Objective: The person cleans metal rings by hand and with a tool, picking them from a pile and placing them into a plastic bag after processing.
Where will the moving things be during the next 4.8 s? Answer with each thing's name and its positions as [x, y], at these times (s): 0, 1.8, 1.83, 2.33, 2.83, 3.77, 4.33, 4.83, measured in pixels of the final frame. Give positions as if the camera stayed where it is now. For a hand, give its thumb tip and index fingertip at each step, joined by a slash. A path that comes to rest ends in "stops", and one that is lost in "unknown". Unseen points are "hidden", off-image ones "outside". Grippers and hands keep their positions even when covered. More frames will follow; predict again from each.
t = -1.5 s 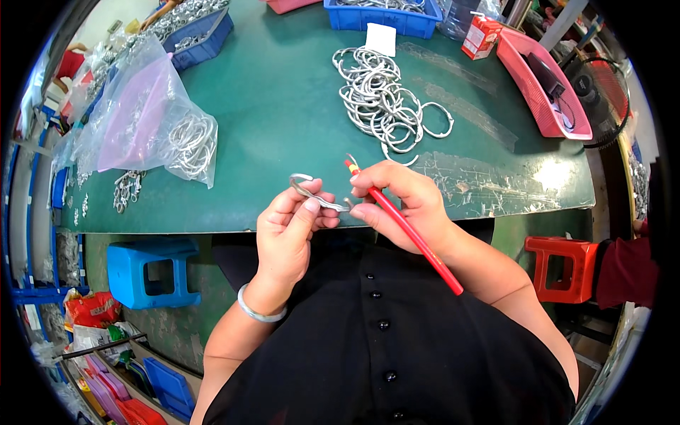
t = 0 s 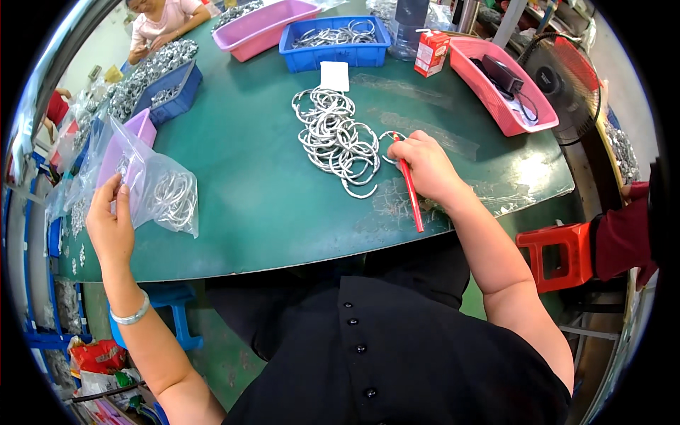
red pencil tool: [409, 184] [356, 242] [350, 245] [313, 251] [309, 228] [384, 230] stops
silver open metal ring: [394, 147] [313, 200] [304, 205] [238, 236] [233, 255] [289, 249] stops
left hand: [121, 188]/[117, 177] [263, 223]/[258, 200] [284, 231]/[281, 207] [273, 228]/[279, 217] [240, 246]/[250, 242] [271, 249]/[278, 232] [267, 239]/[277, 225] [264, 239]/[274, 227]
right hand: [402, 163]/[394, 156] [339, 215]/[332, 206] [331, 223]/[323, 213] [279, 231]/[266, 225] [278, 213]/[262, 197] [331, 216]/[326, 207] [331, 222]/[327, 212] [330, 225]/[327, 213]

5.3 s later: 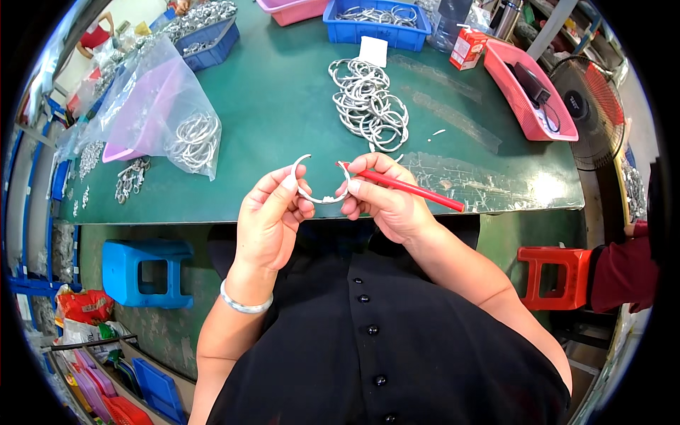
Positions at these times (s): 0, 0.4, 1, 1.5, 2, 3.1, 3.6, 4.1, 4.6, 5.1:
red pencil tool: [404, 186] [386, 222] [378, 226] [400, 208] [405, 208] [418, 196] [429, 197] [425, 201] [423, 206] [425, 208]
silver open metal ring: [321, 180] [318, 193] [321, 199] [339, 197] [347, 200] [318, 188] [323, 193] [324, 195] [327, 201] [327, 201]
left hand: [289, 178]/[301, 169] [290, 197]/[297, 176] [308, 200]/[322, 187] [318, 214]/[315, 193] [330, 218]/[325, 197] [305, 197]/[315, 204] [311, 203]/[319, 208] [312, 205]/[321, 211] [316, 210]/[325, 215] [316, 209]/[323, 215]
right hand: [354, 180]/[353, 169] [353, 200]/[358, 184] [341, 210]/[345, 191] [363, 191]/[368, 166] [364, 191]/[372, 166] [379, 175]/[368, 160] [370, 199]/[369, 203] [365, 203]/[366, 210] [362, 205]/[366, 209] [360, 209]/[368, 212]

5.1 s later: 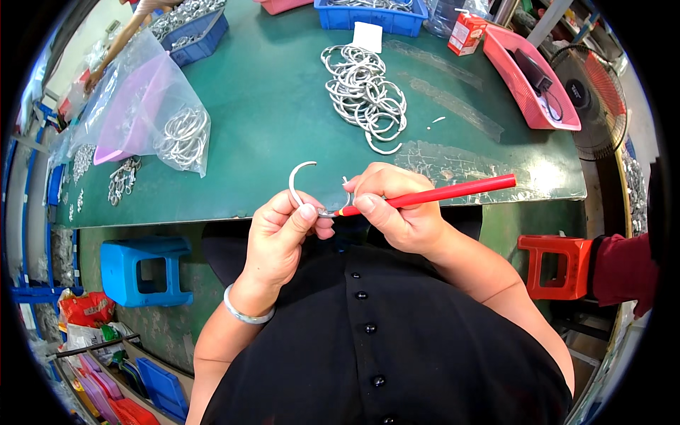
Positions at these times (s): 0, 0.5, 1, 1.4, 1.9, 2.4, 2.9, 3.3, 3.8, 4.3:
red pencil tool: [425, 197] [435, 191] [445, 169] [464, 158] [428, 93] [394, 74] [406, 66] [400, 114] [388, 132] [384, 138]
silver open metal ring: [320, 190] [315, 186] [283, 168] [82, 63] hidden hidden hidden hidden hidden hidden
silver open metal ring: hidden hidden hidden hidden hidden [388, 94] [391, 91] [334, 147] [321, 160] [317, 164]
left hand: [309, 199]/[316, 206] [302, 198]/[311, 202] [279, 187]/[287, 186] [90, 81]/[89, 81] [159, 102]/[156, 88] [288, 183]/[286, 173] [306, 185]/[307, 173] [303, 175]/[317, 160] [286, 172]/[303, 165] [285, 175]/[300, 166]
right hand: [355, 198]/[364, 201] [370, 190]/[369, 195] [406, 160]/[396, 174] [435, 145]/[417, 159] [419, 100]/[411, 93] [400, 93]/[402, 94] [406, 87]/[407, 85] [366, 132]/[362, 139] [359, 144]/[349, 158] [354, 151]/[345, 163]

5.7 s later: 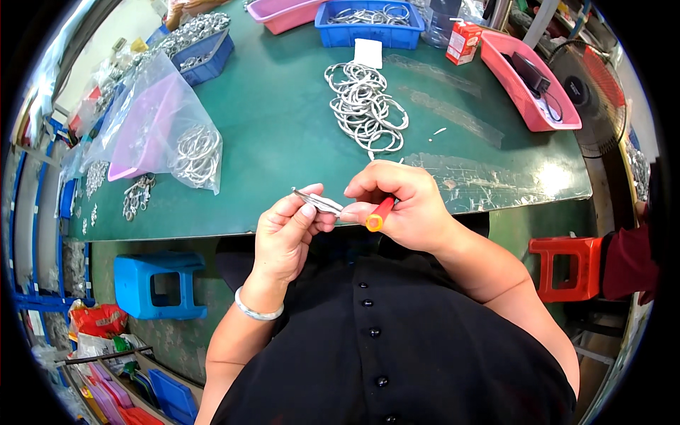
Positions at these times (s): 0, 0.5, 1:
red pencil tool: [385, 206] [395, 192] [397, 180]
silver open metal ring: [320, 202] [331, 199] [351, 198]
left hand: [309, 205]/[318, 186] [305, 211]/[307, 188] [332, 219]/[333, 198]
right hand: [351, 214]/[351, 196] [365, 197]/[364, 189] [365, 194]/[370, 194]

